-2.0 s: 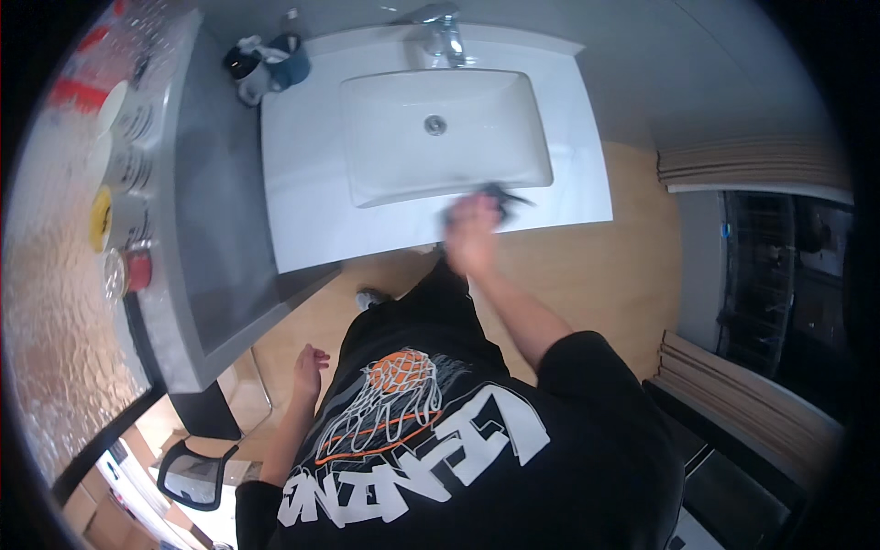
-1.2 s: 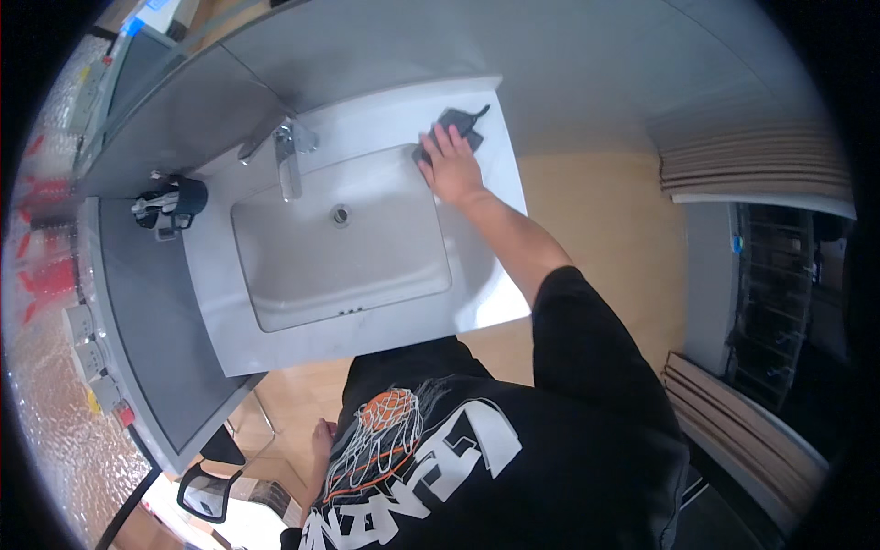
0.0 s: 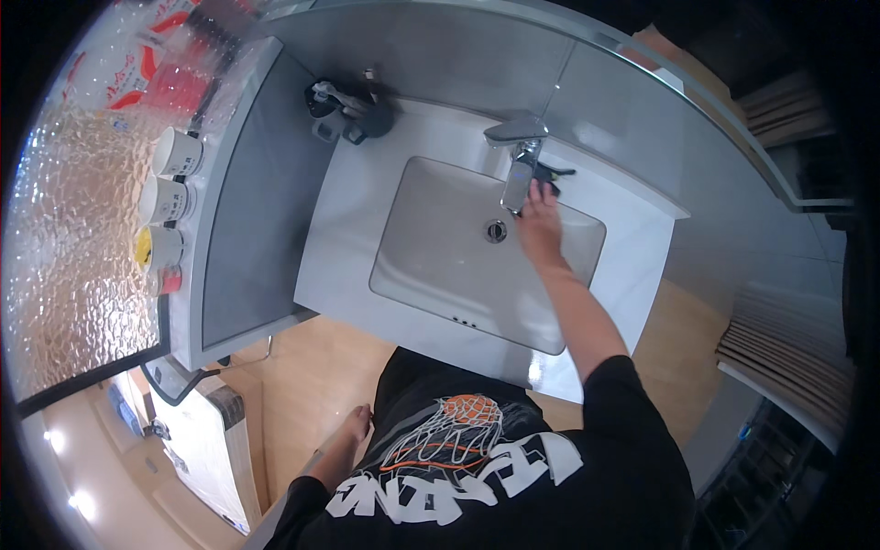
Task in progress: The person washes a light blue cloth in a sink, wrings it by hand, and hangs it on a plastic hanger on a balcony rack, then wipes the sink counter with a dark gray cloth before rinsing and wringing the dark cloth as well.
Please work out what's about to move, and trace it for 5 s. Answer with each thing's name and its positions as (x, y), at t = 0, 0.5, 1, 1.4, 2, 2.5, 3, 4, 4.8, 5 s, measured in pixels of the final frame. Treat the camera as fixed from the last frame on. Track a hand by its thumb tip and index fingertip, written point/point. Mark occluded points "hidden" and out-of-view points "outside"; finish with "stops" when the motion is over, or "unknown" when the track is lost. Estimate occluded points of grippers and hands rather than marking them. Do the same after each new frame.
dark gray cloth: (545, 180) (403, 144) (429, 150) (359, 183) (409, 160) (478, 333) (397, 306) (614, 356) (593, 366) (485, 333)
left hand: (369, 409)/(369, 416) (312, 400)/(315, 411) (311, 390)/(317, 397) (313, 390)/(318, 398) (309, 391)/(313, 399) (306, 376)/(308, 385) (309, 361)/(309, 370) (350, 363)/(352, 370) (338, 317)/(335, 315) (344, 314)/(340, 313)
right hand: (521, 217)/(528, 190) (401, 169)/(403, 151) (416, 183)/(418, 162) (361, 218)/(354, 202) (398, 195)/(400, 169) (459, 363)/(460, 342) (390, 341)/(390, 315) (586, 371)/(603, 355) (558, 365)/(583, 359) (469, 360)/(484, 337)

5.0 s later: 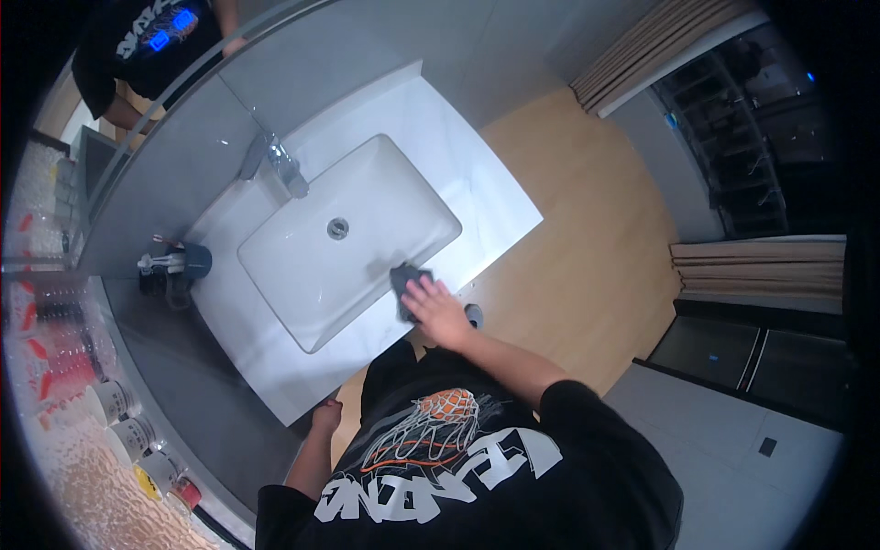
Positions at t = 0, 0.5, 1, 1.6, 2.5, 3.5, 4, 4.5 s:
dark gray cloth: (410, 287) (536, 194) (661, 177) (713, 127) (728, 172) (592, 306) (480, 223) (360, 223)
left hand: (338, 402)/(336, 406) (403, 376)/(396, 379) (622, 168)/(633, 186) (695, 113)/(699, 103) (731, 182)/(721, 164) (592, 338)/(535, 322) (475, 257)/(439, 243) (349, 276)/(313, 250)
right hand: (426, 316)/(411, 290) (543, 189)/(539, 188) (683, 178)/(666, 164) (733, 156)/(725, 135) (738, 176)/(714, 150) (625, 290)/(572, 275) (497, 203)/(466, 195) (378, 220)/(359, 188)

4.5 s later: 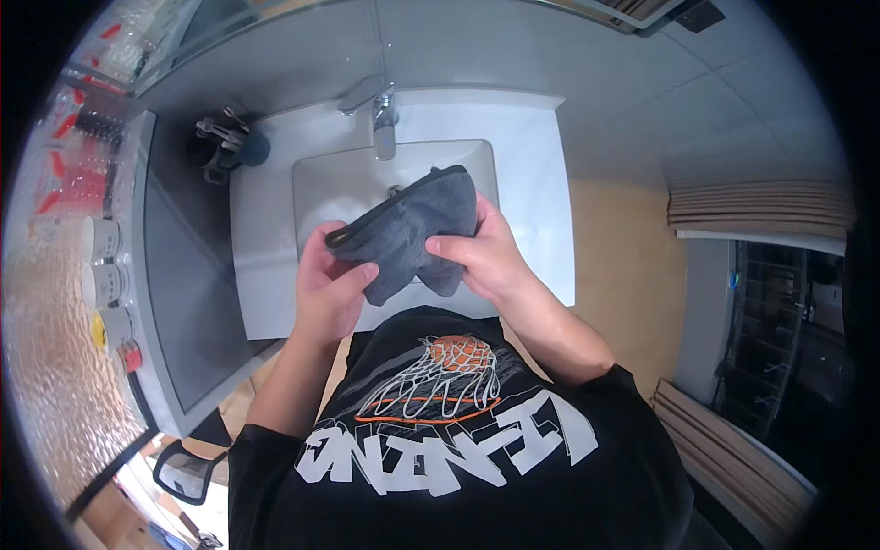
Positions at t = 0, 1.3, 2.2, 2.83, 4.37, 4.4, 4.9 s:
dark gray cloth: (410, 231) (409, 189) (396, 229) (412, 219) (414, 212) (414, 213) (398, 190)
left hand: (373, 271)/(354, 226) (394, 182)/(394, 173) (373, 195)/(389, 193) (396, 191)/(402, 197) (400, 221)/(405, 182) (403, 217)/(407, 182) (400, 198)/(395, 176)
right hand: (427, 240)/(428, 198) (448, 148)/(453, 147) (378, 198)/(385, 195) (414, 180)/(417, 184) (411, 208)/(401, 202) (413, 208)/(404, 202) (406, 192)/(408, 175)

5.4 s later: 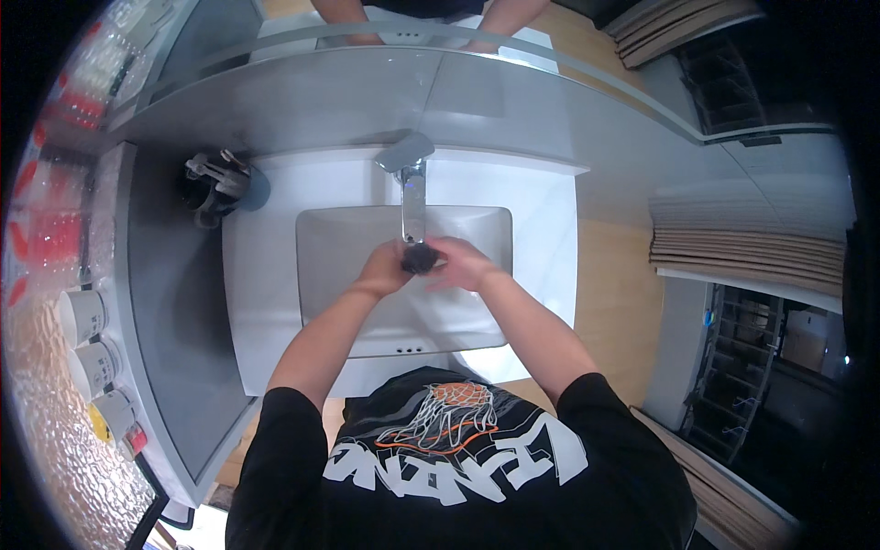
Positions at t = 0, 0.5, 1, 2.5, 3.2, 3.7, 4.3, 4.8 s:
dark gray cloth: (419, 257) (412, 254) (429, 264) (419, 263) (388, 267) (426, 303) (412, 271) (415, 272)
left hand: (417, 270)/(416, 251) (409, 269)/(407, 263) (425, 261)/(428, 250) (416, 274)/(418, 264) (382, 277)/(377, 264) (411, 298)/(419, 286) (407, 283)/(405, 275) (410, 296)/(409, 280)
right hand: (428, 244)/(420, 246) (415, 283)/(417, 274) (422, 266)/(422, 265) (425, 270)/(429, 264) (407, 214)/(402, 171) (418, 321)/(414, 313) (419, 285)/(422, 280) (420, 284)/(424, 277)

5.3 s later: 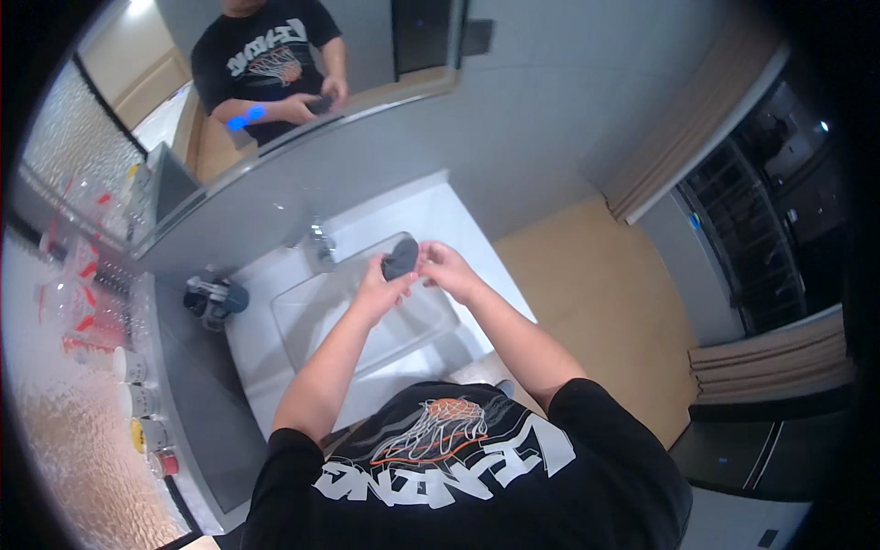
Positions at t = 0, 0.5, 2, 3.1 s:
dark gray cloth: (399, 258) (649, 252) (740, 212) (747, 188)
left hand: (416, 278)/(395, 261) (648, 267)/(641, 243) (731, 193)/(734, 191) (724, 168)/(724, 167)
right hand: (417, 274)/(416, 254) (649, 262)/(652, 258) (753, 229)/(754, 221) (768, 197)/(767, 197)

